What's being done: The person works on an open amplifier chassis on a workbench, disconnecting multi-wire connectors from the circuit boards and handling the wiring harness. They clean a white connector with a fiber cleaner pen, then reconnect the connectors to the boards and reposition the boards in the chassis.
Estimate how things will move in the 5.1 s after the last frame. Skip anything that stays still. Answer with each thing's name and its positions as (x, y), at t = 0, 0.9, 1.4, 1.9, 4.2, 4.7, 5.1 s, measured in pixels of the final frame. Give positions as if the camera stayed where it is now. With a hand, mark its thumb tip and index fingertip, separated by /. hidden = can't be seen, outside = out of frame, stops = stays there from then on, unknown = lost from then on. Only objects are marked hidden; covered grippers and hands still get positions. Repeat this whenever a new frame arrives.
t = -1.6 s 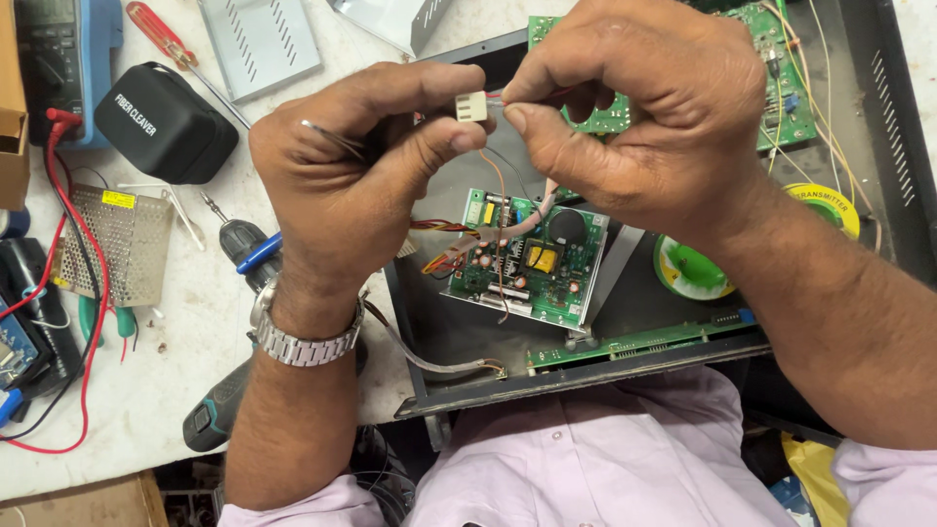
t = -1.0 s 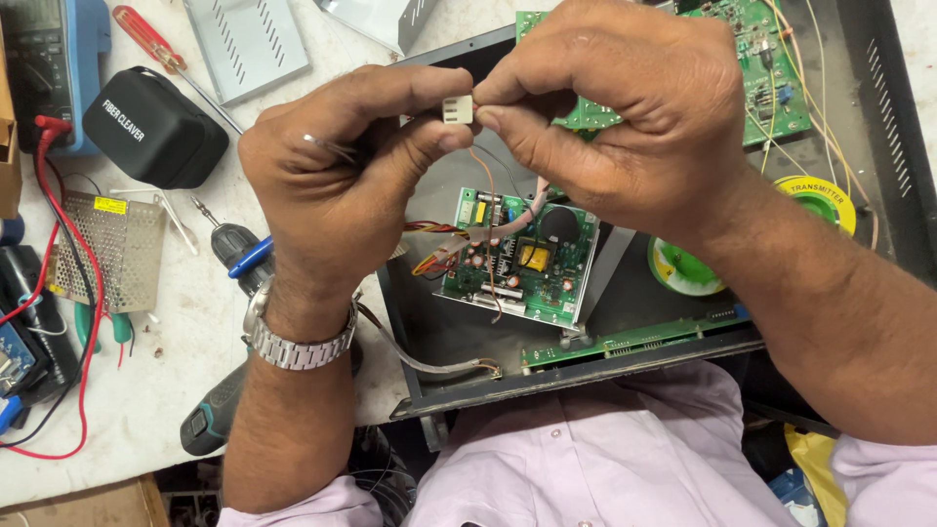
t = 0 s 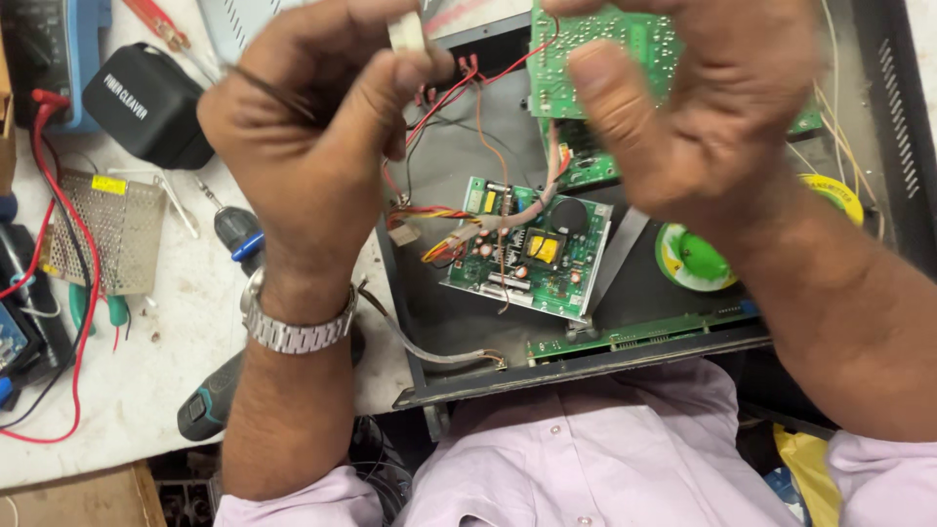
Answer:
white plastic connector with red wire: (406, 32) (413, 31) (394, 40) (372, 50) (530, 120) (518, 114) (532, 123)
metal tweezers: (275, 94) (279, 77) (243, 97) (215, 100) (366, 119) (361, 124) (392, 149)
power supply board with green underside and blue capacitors: (603, 53) (603, 53) (603, 53) (616, 60) (547, 97) (532, 101) (537, 107)
left hand: (412, 51)/(400, 24) (407, 45)/(400, 37) (378, 51)/(366, 51) (370, 76)/(367, 54) (509, 150)/(503, 102) (499, 141)/(491, 98) (506, 146)/(494, 113)
right hand: (582, 53)/(571, 43) (652, 71)/(631, 53) (598, 112)/(645, 57) (608, 124)/(672, 74) (568, 172)/(606, 40) (557, 185)/(578, 62) unknown

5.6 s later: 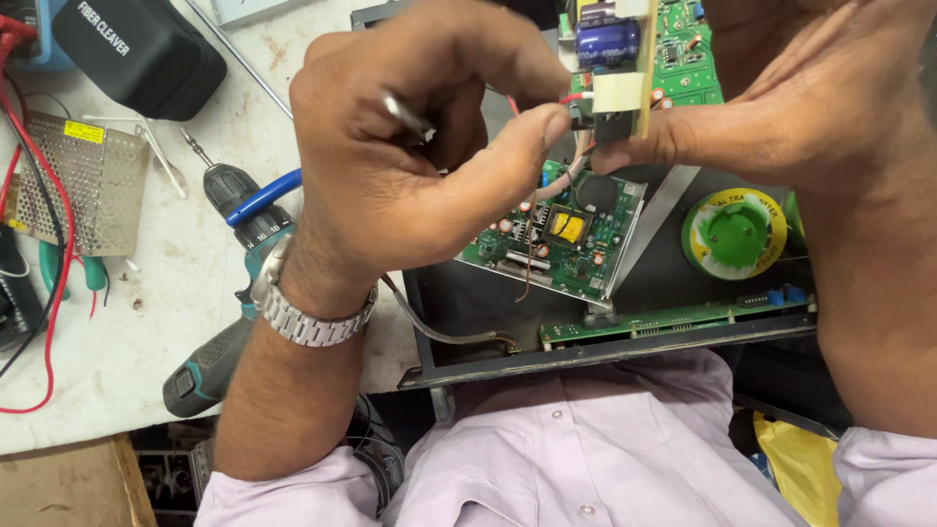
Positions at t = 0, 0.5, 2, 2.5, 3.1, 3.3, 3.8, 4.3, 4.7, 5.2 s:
white plastic connector with red wire: (603, 92) (591, 117) (632, 35) (628, 7) (621, 14) (626, 12) (624, 14) outside outside hidden
metal tweezers: (410, 119) (466, 196) (450, 75) (484, 60) (550, 197) (560, 211) (501, 126) outside (549, 157) (471, 110)
power supply board with green underside and blue capacitors: (624, 59) (601, 75) (609, 121) (613, 115) (613, 124) (624, 124) (612, 127) (621, 77) outside outside
thin pinkish-brown wire: (531, 208) (531, 208) hidden hidden hidden hidden hidden hidden (543, 168) (505, 57)
left hand: (555, 105)/(541, 83) (534, 126)/(528, 121) (543, 75)/(518, 33) (566, 54)/outside (627, 103)/(654, 48) (617, 111)/(640, 72) (579, 93)/(593, 25) outside (504, 206)/(530, 154) (474, 160)/(492, 140)
right hand: (603, 156)/(630, 61) (611, 169)/(642, 42) outside/(550, 34) outside/(544, 18) (613, 44)/(597, 9) (640, 5)/(574, 3) (640, 7)/(566, 24) outside outside outside

